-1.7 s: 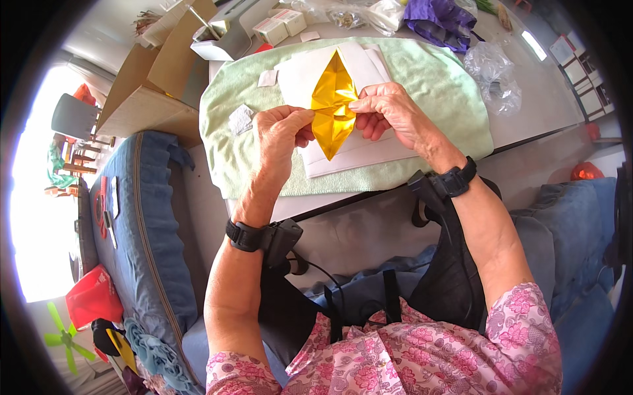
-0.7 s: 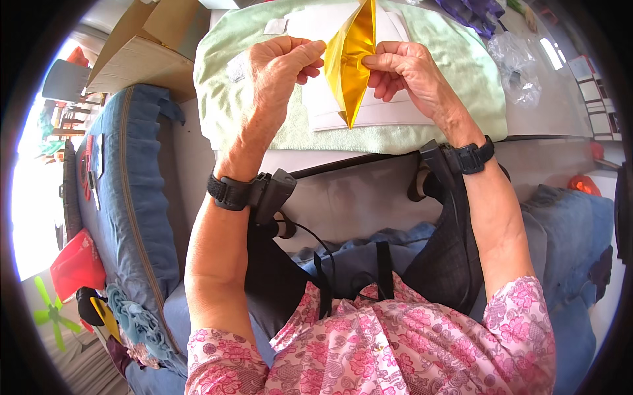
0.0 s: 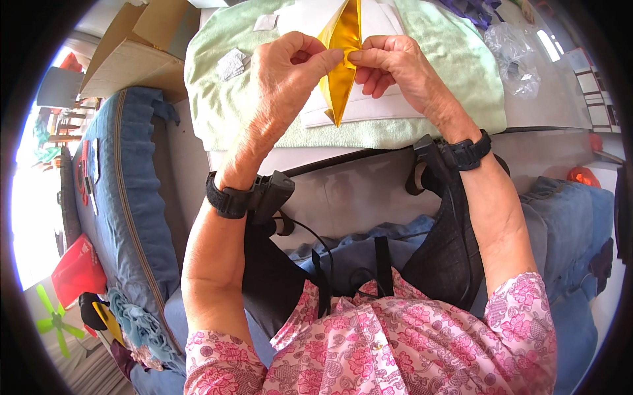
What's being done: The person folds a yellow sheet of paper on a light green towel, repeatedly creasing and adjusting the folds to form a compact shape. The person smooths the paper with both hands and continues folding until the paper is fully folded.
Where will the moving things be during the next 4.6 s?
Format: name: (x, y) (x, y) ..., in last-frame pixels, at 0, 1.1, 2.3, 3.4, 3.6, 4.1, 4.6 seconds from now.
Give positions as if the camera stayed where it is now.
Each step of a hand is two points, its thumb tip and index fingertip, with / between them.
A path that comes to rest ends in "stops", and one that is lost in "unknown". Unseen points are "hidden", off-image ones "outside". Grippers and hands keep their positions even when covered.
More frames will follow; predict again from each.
yellow foil paper sheet: (341, 59) (342, 68) (349, 60) (327, 67) (327, 65) (338, 52) (342, 53)
left hand: (341, 54)/(324, 55) (319, 57)/(321, 61) (331, 78)/(318, 56) (298, 71)/(298, 58) (299, 66)/(298, 54) (302, 57)/(303, 44) (299, 70)/(309, 64)
right hand: (351, 52)/(352, 67) (364, 52)/(363, 48) (369, 54)/(375, 38) (339, 91)/(348, 72) (340, 87)/(349, 73) (351, 72)/(362, 63) (357, 77)/(357, 65)

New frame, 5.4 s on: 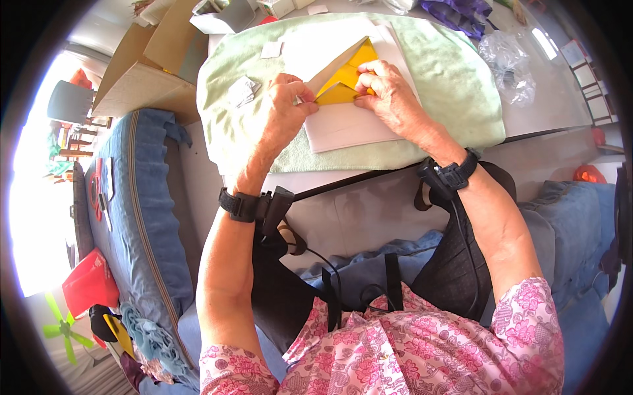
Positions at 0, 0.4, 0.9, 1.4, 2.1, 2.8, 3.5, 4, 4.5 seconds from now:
right hand: (358, 101)/(360, 92) (355, 100)/(359, 89) (353, 100)/(358, 91) (354, 94)/(359, 86) (353, 93)/(360, 85) (356, 90)/(366, 89) (358, 92)/(365, 89) (362, 90)/(353, 75) (364, 94)/(344, 77)

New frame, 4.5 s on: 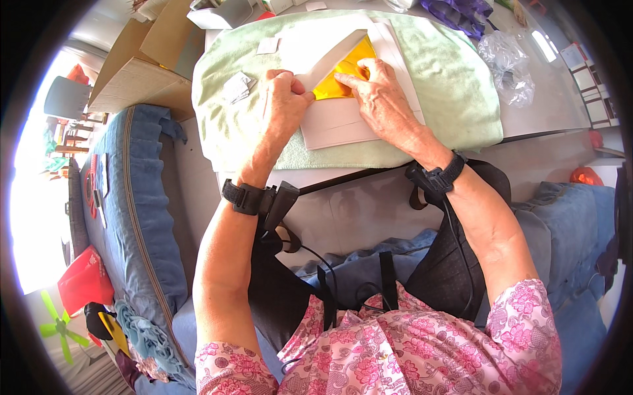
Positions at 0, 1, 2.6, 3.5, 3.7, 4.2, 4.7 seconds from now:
left hand: (309, 97)/(300, 95) (290, 80)/(282, 75) (308, 101)/(317, 95) (309, 107)/(317, 99) (312, 110)/(319, 99) (319, 114)/(322, 95) (320, 102)/(321, 93)
right hand: (361, 93)/(341, 75) (358, 91)/(341, 75) (360, 74)/(348, 56) (359, 84)/(348, 65) (353, 89)/(345, 60) (344, 106)/(348, 59) (343, 98)/(347, 58)

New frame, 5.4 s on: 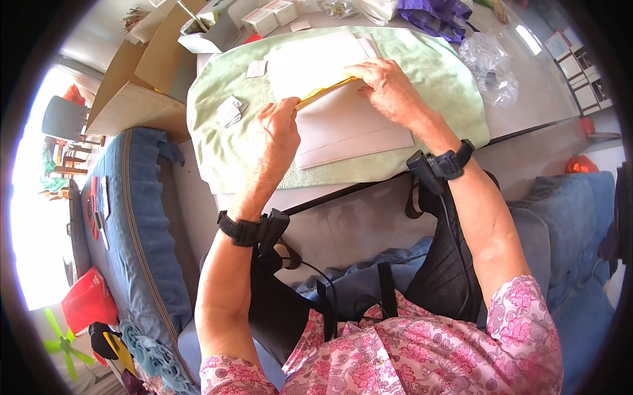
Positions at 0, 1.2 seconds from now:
yellow foil paper sheet: (327, 91) (317, 79)
right hand: (362, 88)/(344, 69) (360, 61)/(351, 67)

